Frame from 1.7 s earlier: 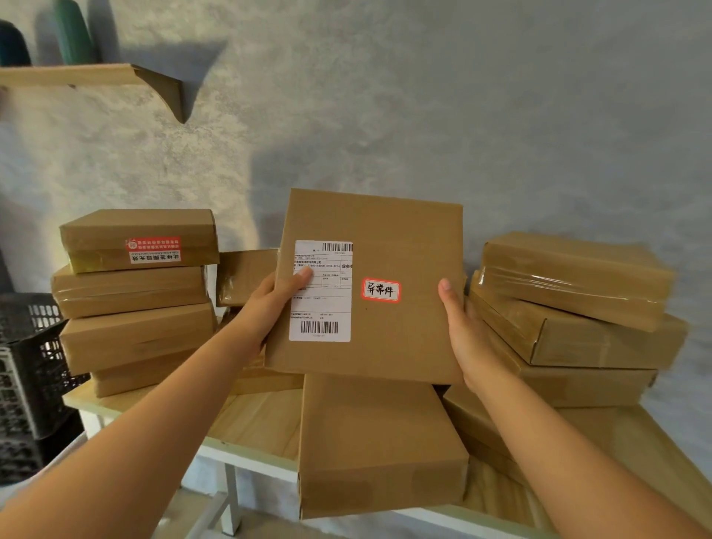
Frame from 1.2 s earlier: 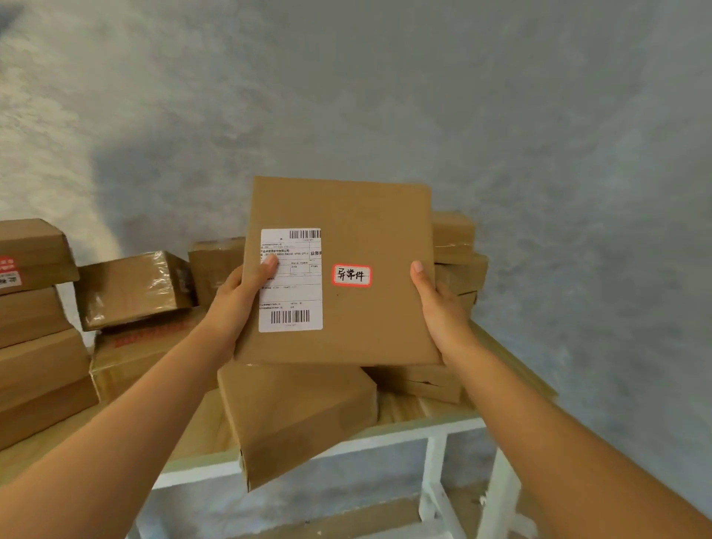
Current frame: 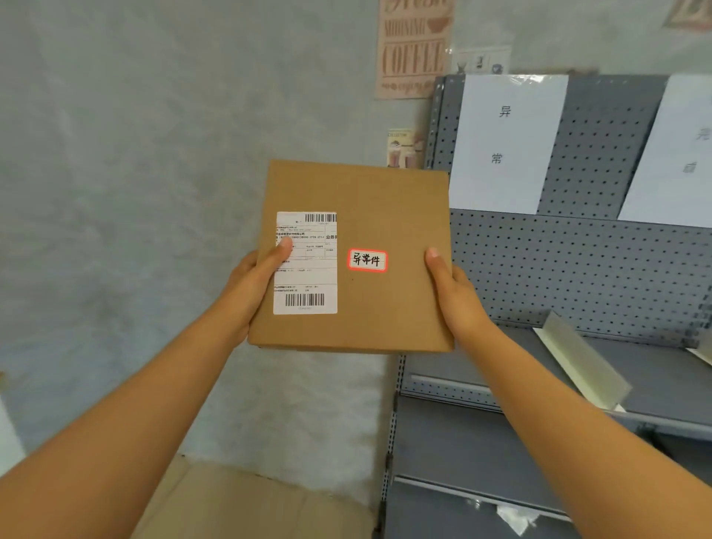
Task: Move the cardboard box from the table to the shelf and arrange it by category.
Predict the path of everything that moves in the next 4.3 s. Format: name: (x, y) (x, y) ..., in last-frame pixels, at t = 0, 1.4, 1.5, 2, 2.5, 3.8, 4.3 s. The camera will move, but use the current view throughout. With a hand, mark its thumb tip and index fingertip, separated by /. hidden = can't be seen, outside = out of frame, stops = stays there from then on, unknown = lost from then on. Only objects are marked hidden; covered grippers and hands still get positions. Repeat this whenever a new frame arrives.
cardboard box with 异常件 sticker: (356, 258) (475, 334) (474, 333) (478, 330) (492, 323) hidden hidden
left hand: (293, 241)/(298, 249) (434, 304)/(424, 321) (436, 304)/(424, 320) (429, 297)/(417, 300) (376, 304)/(366, 296) unknown
right hand: (426, 244)/(430, 259) (515, 314)/(518, 336) (515, 314)/(518, 336) (517, 311)/(529, 316) (430, 306)/(424, 296) outside outside

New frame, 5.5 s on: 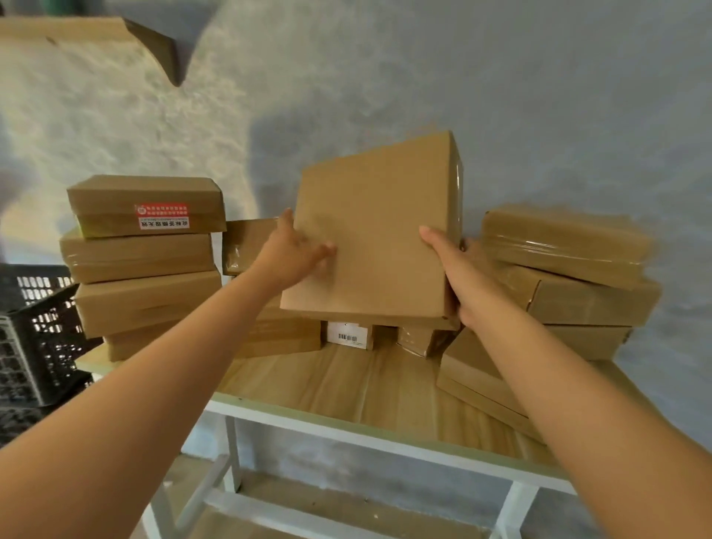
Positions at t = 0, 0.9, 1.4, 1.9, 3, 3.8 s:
cardboard box with 待处理 sticker: (376, 231) (319, 229) (337, 240) (342, 252) outside hidden
left hand: (337, 240)/(291, 210) (279, 194)/(255, 216) (252, 205)/(277, 232) (257, 220)/(282, 233) (491, 363)/(531, 389) unknown
right hand: (416, 225)/(432, 239) (395, 249)/(410, 237) (413, 241)/(407, 253) (418, 248)/(417, 246) outside unknown

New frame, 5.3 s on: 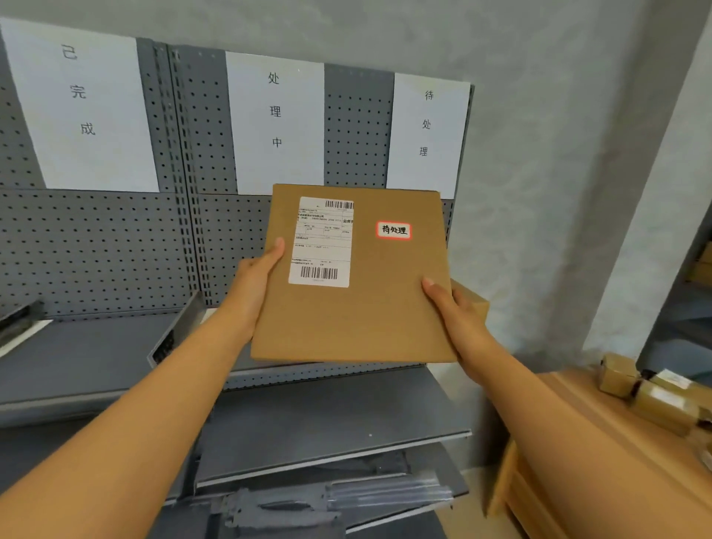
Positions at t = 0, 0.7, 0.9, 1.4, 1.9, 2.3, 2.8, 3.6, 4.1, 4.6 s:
cardboard box with 待处理 sticker: (356, 273) (440, 243) (444, 251) (447, 269) (446, 267) (457, 264) (457, 264) hidden hidden hidden
left hand: (288, 238)/(301, 254) (403, 226)/(393, 239) (403, 238)/(396, 251) (401, 255)/(400, 264) (392, 246)/(372, 248) (336, 260)/(318, 244) (109, 325)/(78, 298) unknown
right hand: (423, 276)/(422, 280) (478, 239)/(468, 254) (475, 242)/(466, 258) (468, 256)/(464, 271) (462, 251)/(463, 246) (376, 255)/(364, 238) (200, 303)/(181, 271) outside unknown

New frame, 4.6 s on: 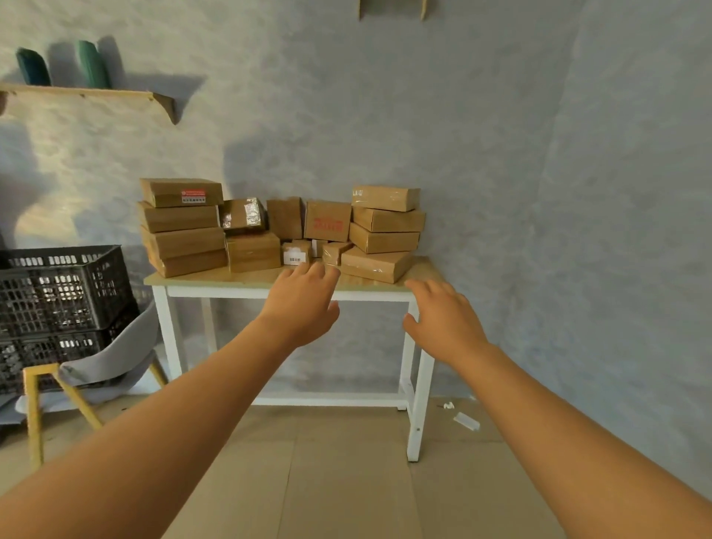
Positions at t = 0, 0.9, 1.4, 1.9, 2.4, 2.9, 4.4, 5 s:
cardboard box with 待处理 sticker and red dot: (385, 198) (385, 198) (385, 198) (382, 200) (383, 196) (392, 163) (370, 176) (390, 176)
left hand: (339, 296)/(338, 266) (359, 234)/(358, 223) (357, 208)/(354, 200) (359, 180)/(348, 186) (364, 183)/(357, 190) (373, 173)/(366, 169) (350, 169)/(354, 173) (367, 166)/(368, 170)
right hand: (409, 310)/(407, 280) (398, 244)/(396, 230) (399, 212)/(404, 207) (408, 183)/(415, 194) (404, 188)/(406, 195) (394, 165)/(407, 168) (393, 174)/(395, 180) (413, 178)/(417, 182)

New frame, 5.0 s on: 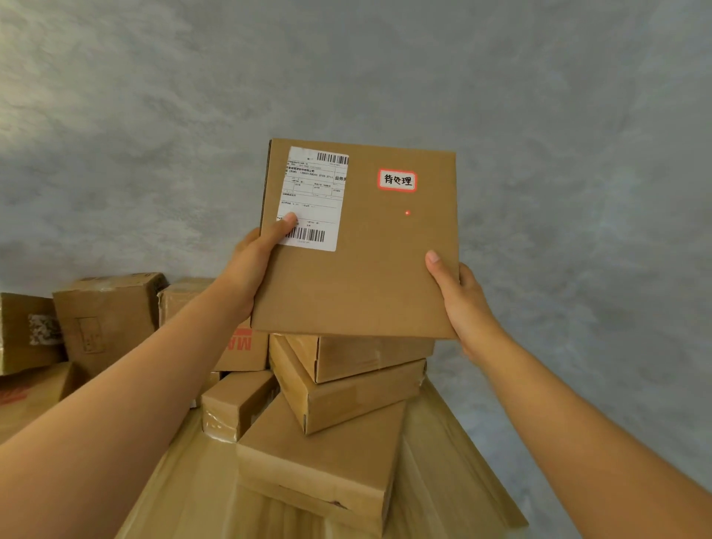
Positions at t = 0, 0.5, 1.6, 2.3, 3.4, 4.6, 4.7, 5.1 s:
cardboard box with 待处理 sticker and red dot: (358, 240) (504, 354) hidden hidden hidden hidden hidden hidden
left hand: (295, 217)/(301, 227) (409, 295)/(427, 302) unknown
right hand: (430, 252)/(433, 257) (691, 425)/(693, 419) unknown

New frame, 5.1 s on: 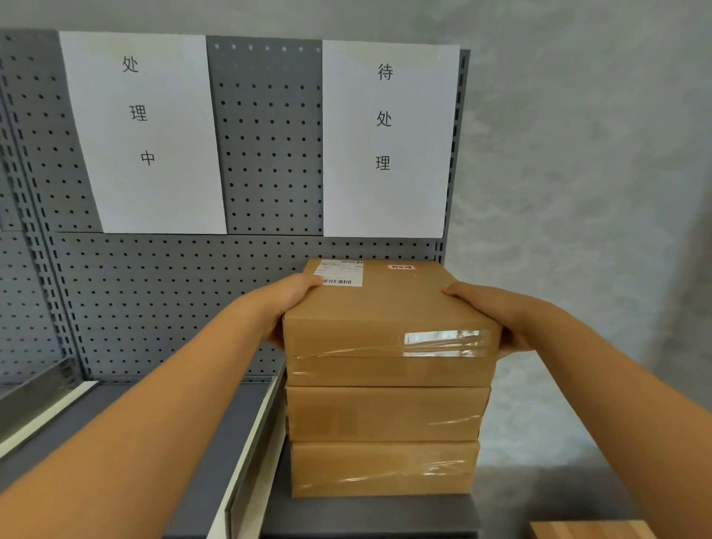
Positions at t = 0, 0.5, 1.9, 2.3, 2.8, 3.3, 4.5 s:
left hand: (323, 280)/(321, 301) (287, 257)/(276, 248) unknown
right hand: (441, 287)/(447, 319) (417, 253)/(424, 241) unknown

